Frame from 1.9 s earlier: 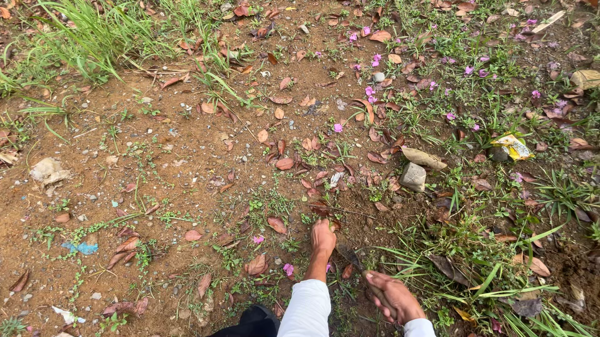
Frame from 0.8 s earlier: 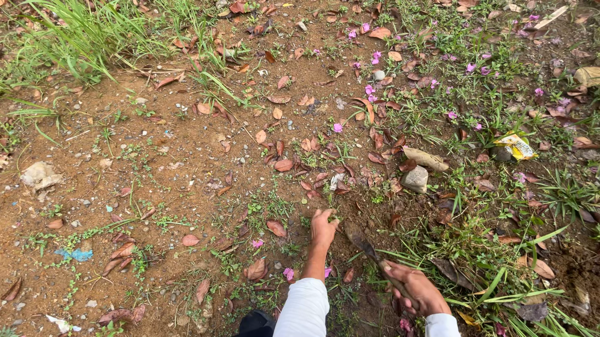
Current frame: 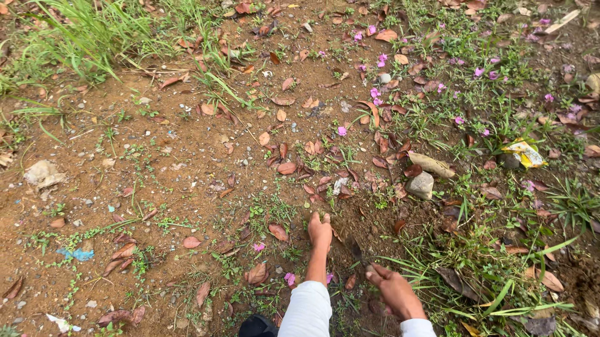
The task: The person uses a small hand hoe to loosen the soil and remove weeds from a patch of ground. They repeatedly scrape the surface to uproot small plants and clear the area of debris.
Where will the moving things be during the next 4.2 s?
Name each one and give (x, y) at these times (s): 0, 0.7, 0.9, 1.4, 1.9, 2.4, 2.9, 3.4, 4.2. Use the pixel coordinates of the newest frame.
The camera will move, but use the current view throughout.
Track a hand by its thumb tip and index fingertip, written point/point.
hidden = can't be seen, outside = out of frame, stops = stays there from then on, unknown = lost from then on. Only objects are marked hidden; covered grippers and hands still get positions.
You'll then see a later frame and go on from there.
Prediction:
small hand hoe with metal blade: (364, 262) (352, 260) (350, 258) (374, 250) (380, 253) (378, 240) (374, 240) (378, 240) (390, 237)
left hand: (326, 216)/(321, 215) (336, 217)/(336, 213) (334, 216)/(333, 214) (348, 212)/(345, 210) (379, 213)/(371, 212) (382, 201)/(378, 198) (379, 203)/(380, 202) (364, 207)/(365, 198) (384, 206)/(395, 200)
right hand: (369, 273)/(373, 265) (358, 264)/(352, 260) (352, 268)/(356, 260) (375, 263)/(379, 256) (384, 263)/(379, 256) (382, 243)/(376, 240) (378, 245)/(378, 243) (376, 265)/(386, 248) (395, 244)/(390, 239)

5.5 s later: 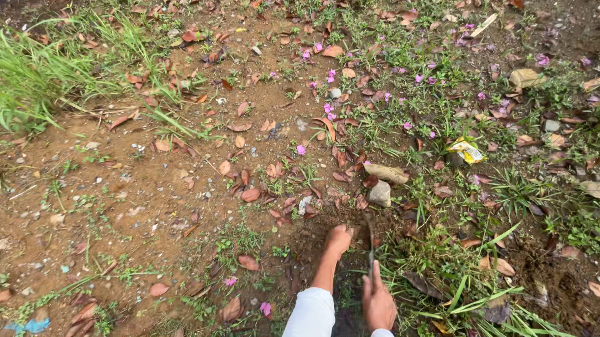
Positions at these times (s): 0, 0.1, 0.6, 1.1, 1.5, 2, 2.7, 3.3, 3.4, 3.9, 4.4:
small hand hoe with metal blade: (371, 253) (373, 254) (350, 254) (346, 256) (340, 250) (357, 257) (355, 243) (364, 245) (369, 248) (382, 248) (335, 276)
left hand: (352, 231)/(349, 235) (347, 242)/(343, 244) (317, 227)/(307, 219) (334, 214)/(330, 203) (336, 217)/(338, 207) (342, 210)/(339, 205) (350, 210)/(357, 199) (341, 207)/(344, 202) (346, 210)/(343, 209) (343, 224)/(340, 227) (314, 241)/(310, 248)
right hand: (365, 279)/(377, 261) (367, 276)/(380, 259) (351, 278)/(359, 261) (351, 270)/(352, 263) (342, 256)/(340, 253) (355, 269)/(357, 260) (356, 250)/(360, 247) (360, 267)/(371, 251) (362, 268)/(375, 253) (377, 267)/(390, 254) (338, 293)/(342, 277)

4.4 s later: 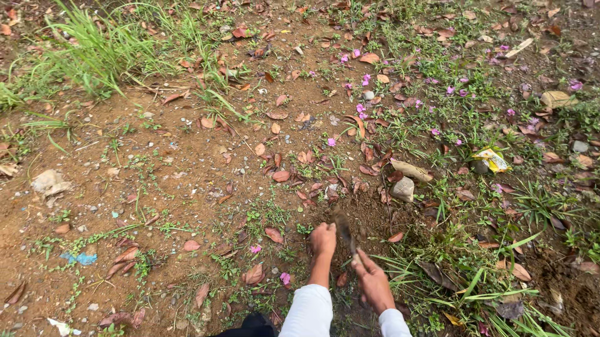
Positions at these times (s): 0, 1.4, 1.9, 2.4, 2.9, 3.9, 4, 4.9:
small hand hoe with metal blade: (352, 248) (317, 264) (320, 267) (327, 258) (324, 256) (330, 230) (329, 227) (372, 228)
left hand: (333, 221)/(329, 228) (302, 235)/(301, 227) (293, 223)/(293, 221) (305, 224)/(304, 216) (304, 223)/(303, 219) (316, 202)/(312, 194) (319, 200)/(316, 190) (312, 197)/(309, 193)
right hand: (355, 262)/(359, 251) (319, 267)/(320, 264) (324, 281)/(329, 269) (330, 264)/(333, 262) (326, 269)/(334, 261) (332, 236)/(332, 232) (331, 234)/(333, 231) (364, 242)/(377, 232)

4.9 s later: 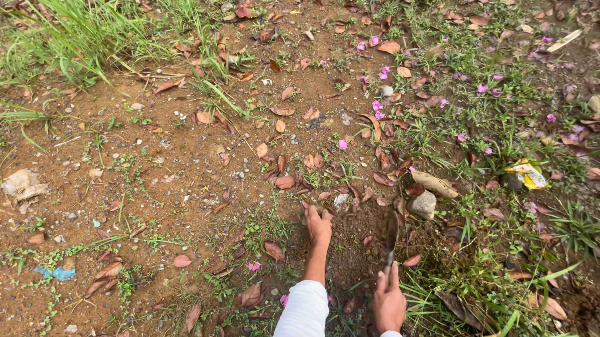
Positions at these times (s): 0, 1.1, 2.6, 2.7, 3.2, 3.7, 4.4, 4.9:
small hand hoe with metal blade: (390, 255) (365, 252) (374, 246) (396, 244) (409, 258) (331, 285) (324, 327) (313, 322)
left hand: (323, 211)/(320, 206) (340, 207)/(337, 207) (353, 216)/(350, 213) (367, 223)/(369, 218) (396, 230)/(391, 230) (316, 222)/(296, 210) (268, 286)/(274, 265) (284, 273)/(289, 263)
right hand: (381, 271)/(396, 259) (358, 271)/(373, 260) (366, 262)/(380, 251) (387, 264)/(403, 254) (403, 281)/(414, 266) (340, 299)/(333, 283) (335, 335)/(331, 326) (321, 330)/(316, 326)

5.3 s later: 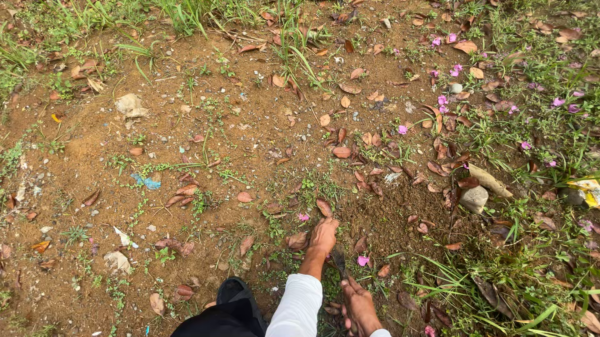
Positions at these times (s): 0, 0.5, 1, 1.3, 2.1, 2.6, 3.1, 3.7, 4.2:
small hand hoe with metal blade: (343, 272) (351, 258) (381, 243) (373, 245) (342, 245) (349, 256) (331, 260) (331, 260) (351, 255)
left hand: (329, 231)/(336, 225) (330, 198)/(332, 198) (350, 223)/(347, 219) (349, 228)/(351, 224) (312, 190)/(304, 188) (308, 221)/(309, 212) (314, 226)/(311, 213) (307, 225)/(307, 218) (315, 210)/(316, 205)
right hand: (345, 284)/(348, 276) (351, 279)/(360, 266) (378, 256)/(385, 249) (374, 257)/(374, 251) (352, 259)/(351, 249) (365, 271)/(361, 261) (339, 268)/(335, 263) (332, 273)/(337, 262) (353, 271)/(356, 261)

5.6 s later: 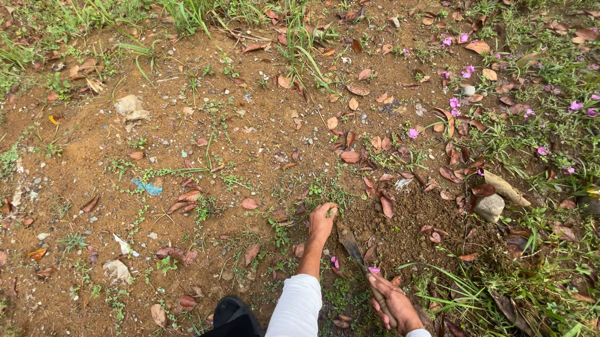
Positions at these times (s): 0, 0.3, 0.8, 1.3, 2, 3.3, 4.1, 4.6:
small hand hoe with metal blade: (362, 263) (350, 260) (349, 255) (363, 260) (358, 253) (316, 270) (309, 270) (304, 269)
left hand: (336, 211)/(337, 205) (337, 215)/(343, 207) (336, 220)/(334, 211) (346, 214)/(350, 208) (353, 211)/(354, 204) (288, 240)/(280, 225) (285, 229)/(278, 230) (287, 223)/(280, 222)
right hand: (376, 280)/(369, 271) (357, 264)/(353, 261) (349, 263)/(355, 257) (367, 269)/(361, 264) (355, 258)/(367, 251) (325, 278)/(324, 271) (314, 292)/(319, 270) (306, 277)/(312, 269)

